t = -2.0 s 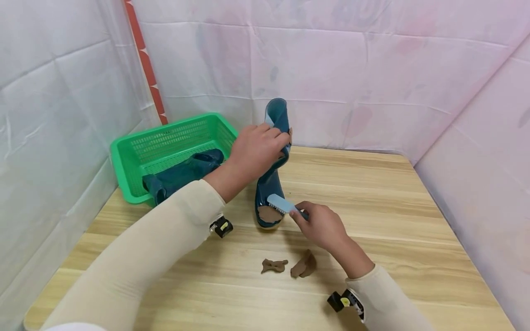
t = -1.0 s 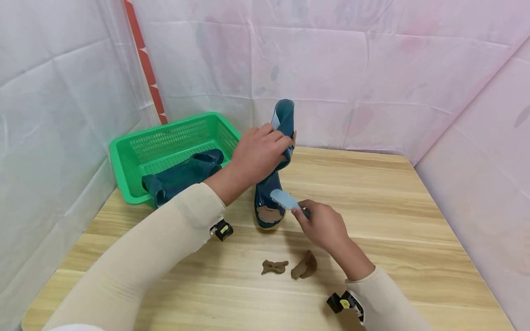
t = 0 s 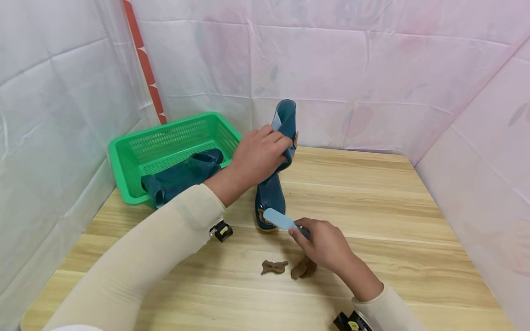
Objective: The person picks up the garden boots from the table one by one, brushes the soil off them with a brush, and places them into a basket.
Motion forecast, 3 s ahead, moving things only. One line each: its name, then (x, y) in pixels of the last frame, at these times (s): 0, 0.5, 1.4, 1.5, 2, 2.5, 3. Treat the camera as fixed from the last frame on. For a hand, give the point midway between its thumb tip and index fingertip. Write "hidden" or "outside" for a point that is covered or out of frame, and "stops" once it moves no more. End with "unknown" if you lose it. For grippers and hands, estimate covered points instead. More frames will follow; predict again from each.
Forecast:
light blue hand brush: (285, 222) (284, 230) (282, 216) (283, 218) (279, 238) (290, 238) (301, 229)
brown soil clump: (263, 216) (265, 217) (265, 219) (265, 219) (259, 241) (268, 247) (268, 247)
brown soil clump: (296, 140) (296, 140) (295, 140) (297, 140) (297, 140) (283, 134) (296, 143)
left hand: (294, 152) (294, 153) (292, 155) (293, 155) (290, 148) (281, 130) (283, 123)
right hand: (296, 230) (295, 238) (293, 225) (293, 227) (290, 246) (301, 245) (313, 238)

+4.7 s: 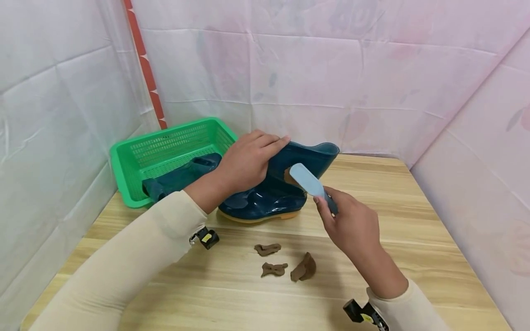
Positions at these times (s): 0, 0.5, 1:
right hand: (326, 196) (326, 207) (326, 195)

